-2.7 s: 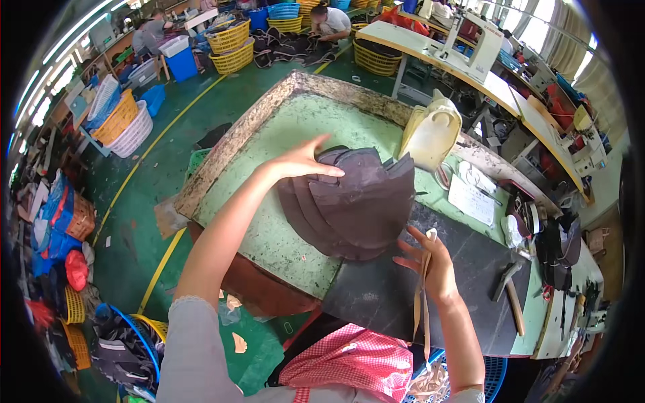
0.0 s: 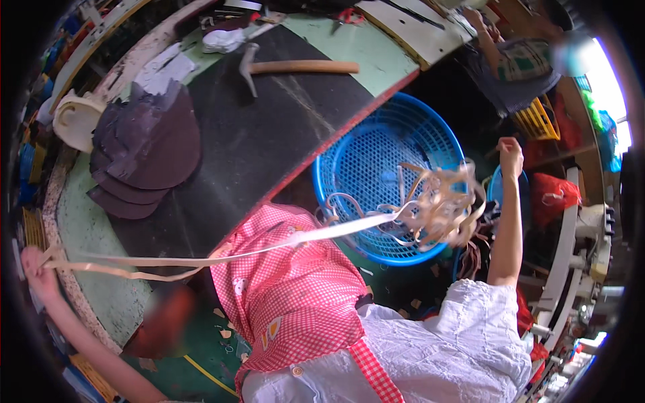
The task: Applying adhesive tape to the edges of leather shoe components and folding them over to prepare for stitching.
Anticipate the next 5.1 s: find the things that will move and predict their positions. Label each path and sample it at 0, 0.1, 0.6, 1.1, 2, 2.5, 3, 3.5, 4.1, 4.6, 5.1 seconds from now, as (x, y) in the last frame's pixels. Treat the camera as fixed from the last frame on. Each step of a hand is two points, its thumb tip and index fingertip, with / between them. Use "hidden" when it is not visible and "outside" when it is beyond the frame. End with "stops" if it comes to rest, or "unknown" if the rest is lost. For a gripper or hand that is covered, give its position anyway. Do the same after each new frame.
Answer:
long adhesive tape strip with tan backing: hidden (193, 248) (191, 229) (255, 211) (244, 164) (218, 192) (200, 194) (216, 184) (223, 188) (212, 195) (196, 168)
brown leather shoe upper: hidden hidden hidden hidden (209, 165) (227, 232) (233, 239) (234, 238) (231, 247) (124, 260) (124, 260)
brown leather shoe upper: hidden hidden hidden hidden hidden hidden hidden hidden hidden (157, 165) (189, 218)
right hand: (498, 137)/(500, 135) (479, 130)/(478, 126) (217, 231)/(207, 211) (295, 119)/(304, 142) (230, 139)/(234, 137) (214, 184)/(222, 169) (195, 205)/(193, 194) (217, 191)/(223, 179) (210, 207)/(217, 201) (198, 188)/(206, 186) (187, 156)/(201, 153)

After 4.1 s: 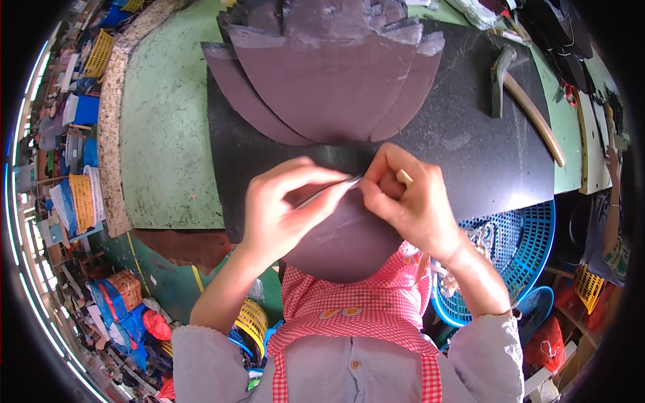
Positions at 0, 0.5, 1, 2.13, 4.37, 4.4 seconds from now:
long adhesive tape strip with tan backing: (401, 178) (420, 212) (453, 188) (401, 186) (381, 218) (380, 215)
brown leather shoe upper: (343, 227) (186, 165) (186, 165) (186, 165) hidden hidden
brown leather shoe upper: hidden (336, 82) (347, 192) (351, 225) (189, 175) (189, 175)
left hand: (330, 192)/(333, 179) (319, 41)/(310, 8) (315, 140)/(304, 131) (316, 176)/(309, 127) (320, 198)/(320, 154) (319, 200)/(320, 150)
right hand: (369, 187)/(380, 184) (407, 189)/(410, 186) (471, 174)/(462, 164) (379, 186)/(396, 172) (343, 222)/(349, 205) (341, 215)/(349, 197)

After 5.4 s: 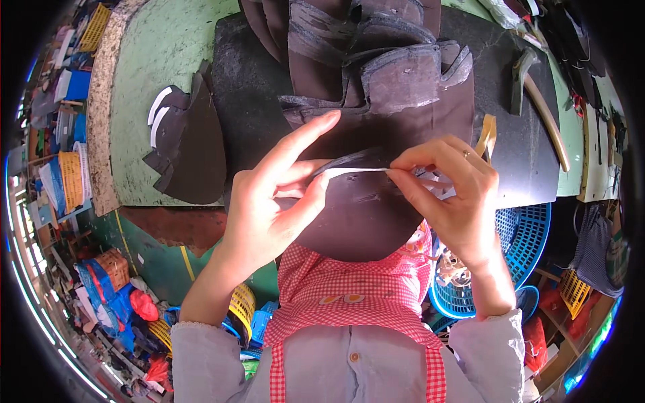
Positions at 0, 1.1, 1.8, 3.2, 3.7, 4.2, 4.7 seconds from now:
long adhesive tape strip with tan backing: (403, 171) (483, 190) (542, 207) (399, 180) (474, 202) (418, 209) (368, 159)
brown leather shoe upper: (358, 207) (183, 149) (183, 149) (183, 149) hidden hidden hidden
brown leather shoe upper: hidden (399, 130) (420, 204) (376, 215) (184, 150) stops
brown leather shoe upper: hidden hidden (385, 117) (385, 117) (385, 117) (359, 228) (357, 211)
left hand: (321, 179)/(322, 113) (315, 97)/(293, 38) (362, 191)/(368, 173) (376, 177)/(381, 166) (285, 97)/(260, 37) (352, 168)/(352, 120) (344, 164)/(348, 109)
right hand: (392, 173)/(401, 157) (498, 156)/(477, 132) (550, 204)/(536, 190) (405, 185)/(418, 181) (475, 182)/(472, 181) (427, 197)/(428, 187) (386, 151)/(400, 146)

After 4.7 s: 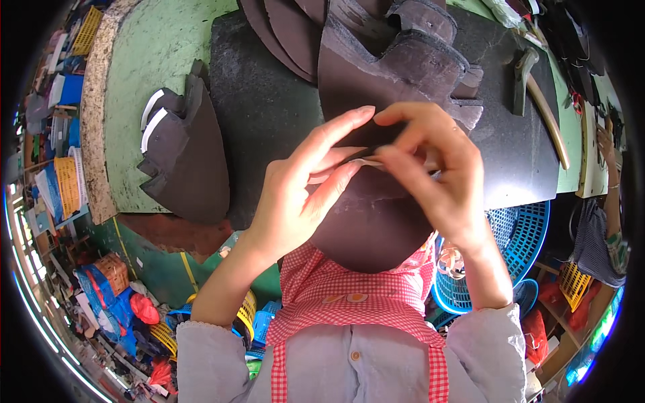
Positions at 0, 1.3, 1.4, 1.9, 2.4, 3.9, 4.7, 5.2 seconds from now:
long adhesive tape strip with tan backing: (381, 163) (479, 202) (480, 192) (404, 182) (393, 170) (416, 211) (481, 244) (399, 162)
brown leather shoe upper: (371, 217) (188, 149) (188, 149) (188, 149) (188, 149) (188, 149) hidden hidden
brown leather shoe upper: (393, 86) (393, 86) (376, 98) (369, 208) (363, 209) (345, 191) (183, 140) (183, 140)
brown leather shoe upper: hidden hidden hidden (408, 70) (408, 70) (408, 70) (416, 91) (367, 211)
left hand: (356, 168)/(360, 111) (358, 50)/outside (398, 59)/(418, 30) (346, 165)/(353, 115) (344, 163)/(341, 98) (341, 148)/(339, 133) (423, 34)/outside (343, 156)/(347, 109)
right hand: (399, 155)/(413, 150) (494, 188)/(472, 182) (497, 194)/(472, 178) (398, 182)/(404, 170) (413, 155)/(424, 147) (387, 151)/(401, 127) (530, 206)/(520, 126) (392, 165)/(396, 153)

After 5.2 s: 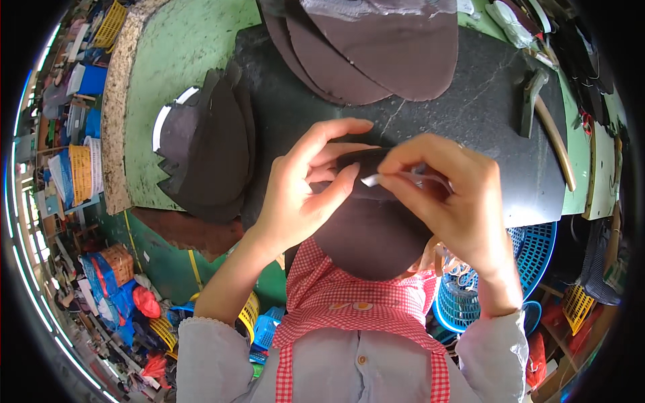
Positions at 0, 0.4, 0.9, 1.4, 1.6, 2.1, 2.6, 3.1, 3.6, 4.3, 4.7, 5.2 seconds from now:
long adhesive tape strip with tan backing: (403, 179) (393, 163) (437, 220) (484, 217) (520, 231) (514, 269) (403, 166) (431, 175) (432, 182) (497, 235) (491, 203) (489, 225)
brown leather shoe upper: (373, 224) (366, 220) (373, 224) (237, 144) (211, 124) (211, 124) (211, 124) (211, 124) (211, 124) hidden hidden hidden
brown leather shoe upper: (388, 42) (388, 42) (388, 42) (388, 42) (388, 42) (434, 182) (376, 221) (380, 217) (378, 224) (206, 136) stops
brown leather shoe upper: hidden hidden hidden hidden hidden (369, 42) (369, 42) (369, 42) (369, 42) (388, 71) (396, 162) (384, 213)
left hand: (353, 171)/(358, 127) (350, 166)/(350, 110) (383, 173)/(385, 145) (175, 117)/(160, 97) (356, 24)/outside (387, 150)/(382, 99) (359, 173)/(363, 112) (363, 164)/(365, 113) (383, 172)/(382, 161) (382, 15)/outside (397, 109)/(387, 89) (357, 190)/(343, 175)
right hand: (396, 182)/(401, 171) (386, 170)/(391, 153) (410, 169)/(422, 165) (494, 174)/(490, 164) (541, 208)/(531, 176) (537, 282)/(542, 257) (387, 166)/(399, 155) (416, 163)/(428, 156) (403, 169)/(415, 160) (520, 179)/(507, 177) (456, 137)/(476, 100) (512, 151)/(497, 154)

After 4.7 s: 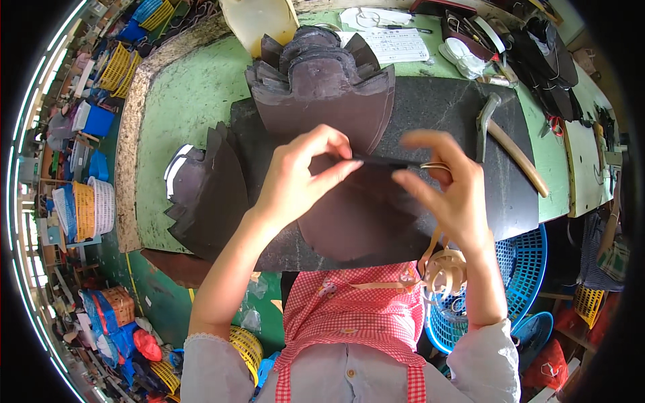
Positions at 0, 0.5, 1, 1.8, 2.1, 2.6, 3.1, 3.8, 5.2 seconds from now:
long adhesive tape strip with tan backing: (440, 227) (430, 244) (368, 221) (400, 246) (392, 239) (439, 240) (533, 248) (479, 249) (400, 210)
brown leather shoe upper: (361, 207) (354, 249) (352, 260) (353, 266) (346, 263) (206, 194) stops
brown leather shoe upper: (322, 103) (322, 103) (322, 103) (322, 103) (322, 103) (322, 103) (322, 103) (333, 126) (364, 259)
left hand: (353, 165)/(343, 151) (324, 231)/(311, 220) (330, 226)/(323, 182) (353, 225)/(355, 203) (343, 229)/(345, 220) (429, 281)/(426, 261) (410, 320)/(412, 318) (311, 99)/(308, 83) (341, 223)/(343, 182)
right hand: (402, 179)/(416, 145) (439, 181)/(432, 186) (347, 220)/(355, 211) (379, 219)/(387, 217) (370, 229)/(381, 224) (460, 190)/(459, 180) unknown

